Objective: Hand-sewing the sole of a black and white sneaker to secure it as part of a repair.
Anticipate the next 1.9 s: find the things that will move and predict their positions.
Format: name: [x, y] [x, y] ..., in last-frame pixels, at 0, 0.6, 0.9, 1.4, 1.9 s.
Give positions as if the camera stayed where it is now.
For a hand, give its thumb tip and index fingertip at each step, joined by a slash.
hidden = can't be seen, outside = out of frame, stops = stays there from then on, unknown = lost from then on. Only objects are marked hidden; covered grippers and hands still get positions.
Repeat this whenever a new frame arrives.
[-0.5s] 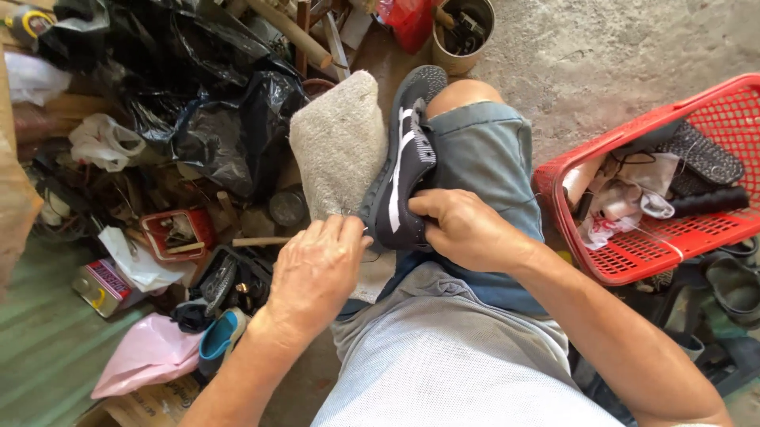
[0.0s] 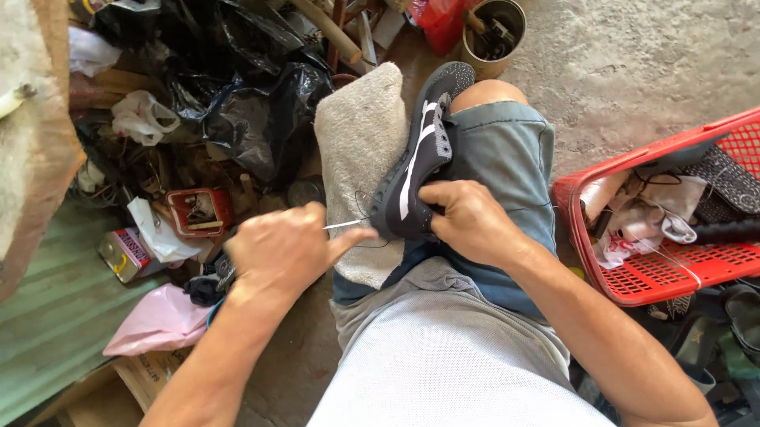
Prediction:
stitching awl: [332, 227] [339, 247] [354, 249] [363, 259] [370, 261]
thin black sewing thread: [373, 243] [387, 220] [385, 208] [385, 208] hidden
left hand: [366, 237]/[301, 236] [379, 250]/[341, 258] [378, 245]/[377, 222] [391, 241]/[384, 223] [386, 240]/[386, 239]
right hand: [430, 212]/[413, 204] [564, 155]/[571, 157] [509, 274]/[490, 261] [500, 268]/[500, 231] [470, 262]/[494, 199]

